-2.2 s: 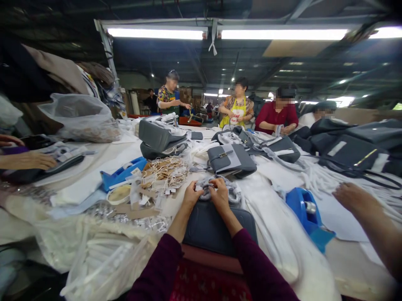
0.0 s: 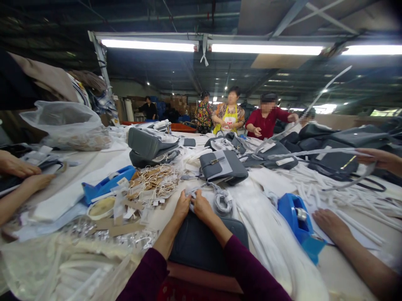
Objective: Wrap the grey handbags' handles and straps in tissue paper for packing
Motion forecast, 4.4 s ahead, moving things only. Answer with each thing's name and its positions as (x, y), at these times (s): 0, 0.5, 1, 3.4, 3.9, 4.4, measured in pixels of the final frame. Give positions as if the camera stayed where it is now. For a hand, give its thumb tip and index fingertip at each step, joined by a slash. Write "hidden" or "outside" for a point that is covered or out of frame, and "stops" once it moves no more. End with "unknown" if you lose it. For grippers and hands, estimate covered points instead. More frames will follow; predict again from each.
dark grey handbag with coiled wrapped straps: (207, 242) (206, 241) (208, 242) (218, 230) (220, 227) (210, 226)
left hand: (192, 194)/(190, 190) (188, 195)/(185, 189) (207, 216)/(209, 217) unknown
right hand: (192, 200)/(193, 196) (202, 206)/(198, 204) (215, 218)/(213, 220) (215, 217)/(215, 218) (211, 216)/(213, 218) (217, 218)/(215, 221)

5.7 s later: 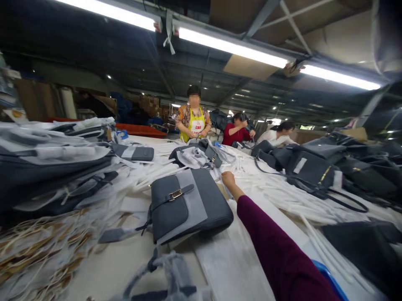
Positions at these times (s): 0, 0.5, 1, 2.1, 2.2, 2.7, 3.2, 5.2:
long white wrapping strip: hidden hidden (224, 164) outside outside outside outside hidden

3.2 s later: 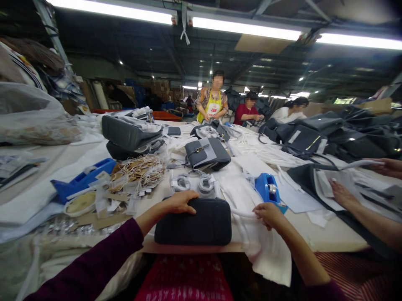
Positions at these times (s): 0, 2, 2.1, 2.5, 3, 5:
dark grey handbag with coiled wrapped straps: (193, 222) (188, 215) (187, 214) (181, 215) (198, 228) (174, 218)
left hand: (194, 213)/(198, 203) (195, 218)/(198, 206) (196, 218)/(199, 205) (196, 219)/(199, 205) (197, 217)/(199, 205) (186, 205)/(181, 205)

